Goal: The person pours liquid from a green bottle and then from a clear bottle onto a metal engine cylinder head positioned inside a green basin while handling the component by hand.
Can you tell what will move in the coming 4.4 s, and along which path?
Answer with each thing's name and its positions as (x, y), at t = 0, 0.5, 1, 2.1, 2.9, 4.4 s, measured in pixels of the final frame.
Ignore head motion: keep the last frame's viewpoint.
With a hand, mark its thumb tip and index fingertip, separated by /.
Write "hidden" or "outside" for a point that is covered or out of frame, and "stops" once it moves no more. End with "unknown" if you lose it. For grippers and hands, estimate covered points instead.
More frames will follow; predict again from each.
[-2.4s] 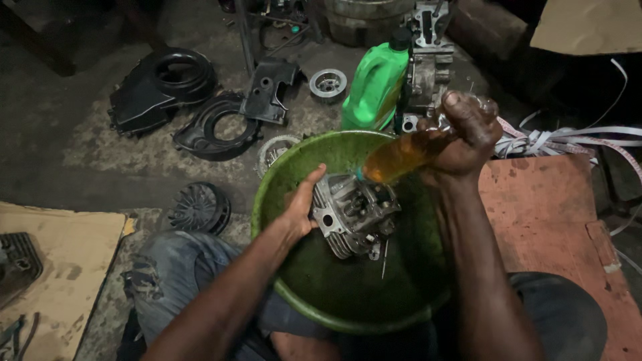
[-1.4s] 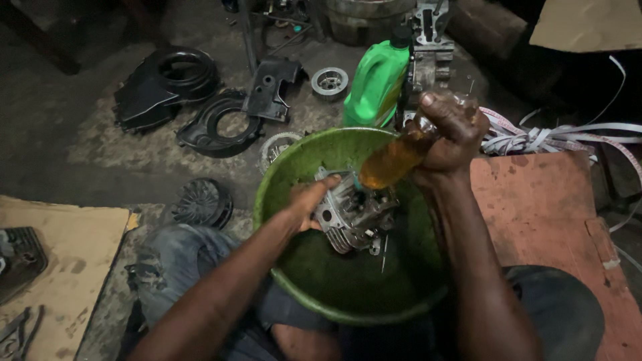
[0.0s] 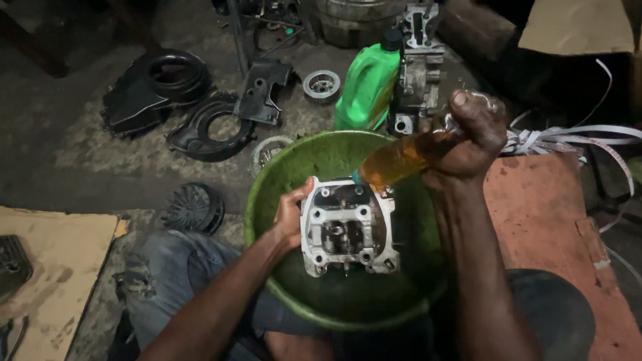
clear plastic bottle of amber liquid: (425, 146) (407, 143) (396, 152) (440, 144) (446, 139) (439, 132)
left hand: (308, 178)/(333, 188) (306, 175)/(330, 179) (314, 180)/(330, 187) (330, 187)/(324, 197) (345, 199)/(321, 191) (343, 212)/(336, 185)
right hand: (463, 94)/(464, 118) (432, 102)/(438, 119) (418, 112)/(424, 125) (460, 101)/(462, 113) (464, 99)/(463, 107) (460, 89)/(468, 100)

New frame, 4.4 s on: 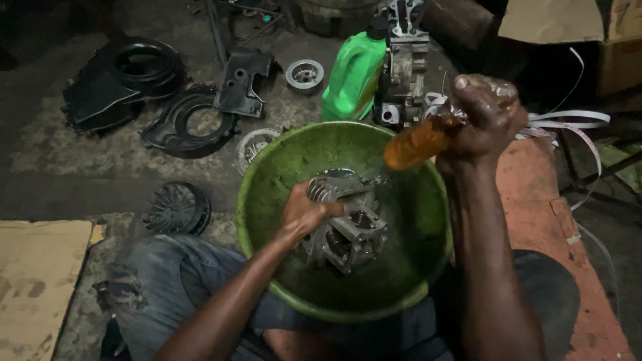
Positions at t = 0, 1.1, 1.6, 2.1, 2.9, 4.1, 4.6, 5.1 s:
metal engine cylinder head: (344, 223) (348, 221) (345, 218) (342, 216) (336, 194) (343, 207) (344, 214) (335, 211)
clear plastic bottle of amber liquid: (441, 130) (431, 140) (439, 146) (433, 153) (462, 135) (448, 137) (467, 137) (486, 130)
left hand: (344, 211)/(334, 184) (356, 193)/(349, 180) (348, 186)/(335, 189) (346, 193)/(335, 194) (327, 185)/(306, 148) (319, 201)/(317, 199) (313, 205)/(315, 203) (309, 211)/(312, 173)
right hand: (462, 88)/(469, 99) (454, 81)/(471, 119) (452, 96)/(455, 107) (431, 103)/(441, 118) (510, 78)/(521, 116) (466, 96)/(470, 99) (494, 93)/(502, 106) (530, 80)/(531, 123)

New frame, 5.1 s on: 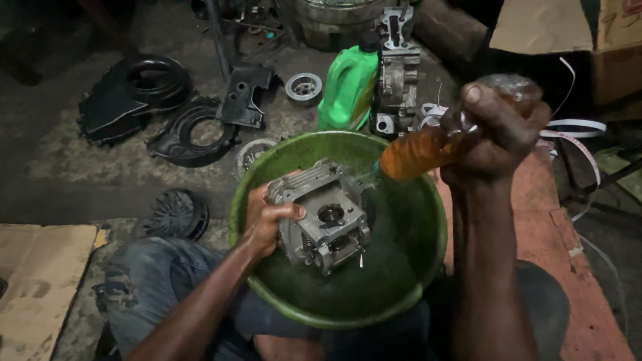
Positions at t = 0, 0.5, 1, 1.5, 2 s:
metal engine cylinder head: (321, 216) (317, 219) (309, 211) (304, 206) (300, 200)
clear plastic bottle of amber liquid: (451, 135) (455, 139) (437, 136) (418, 143) (406, 147)
left hand: (294, 216)/(300, 179) (292, 218)/(300, 178) (267, 201)/(292, 177) (263, 201)/(280, 177) (259, 194)/(276, 173)
right hand: (488, 88)/(492, 128) (472, 88)/(482, 125) (465, 87)/(473, 113) (433, 93)/(442, 99) (420, 102)/(430, 122)

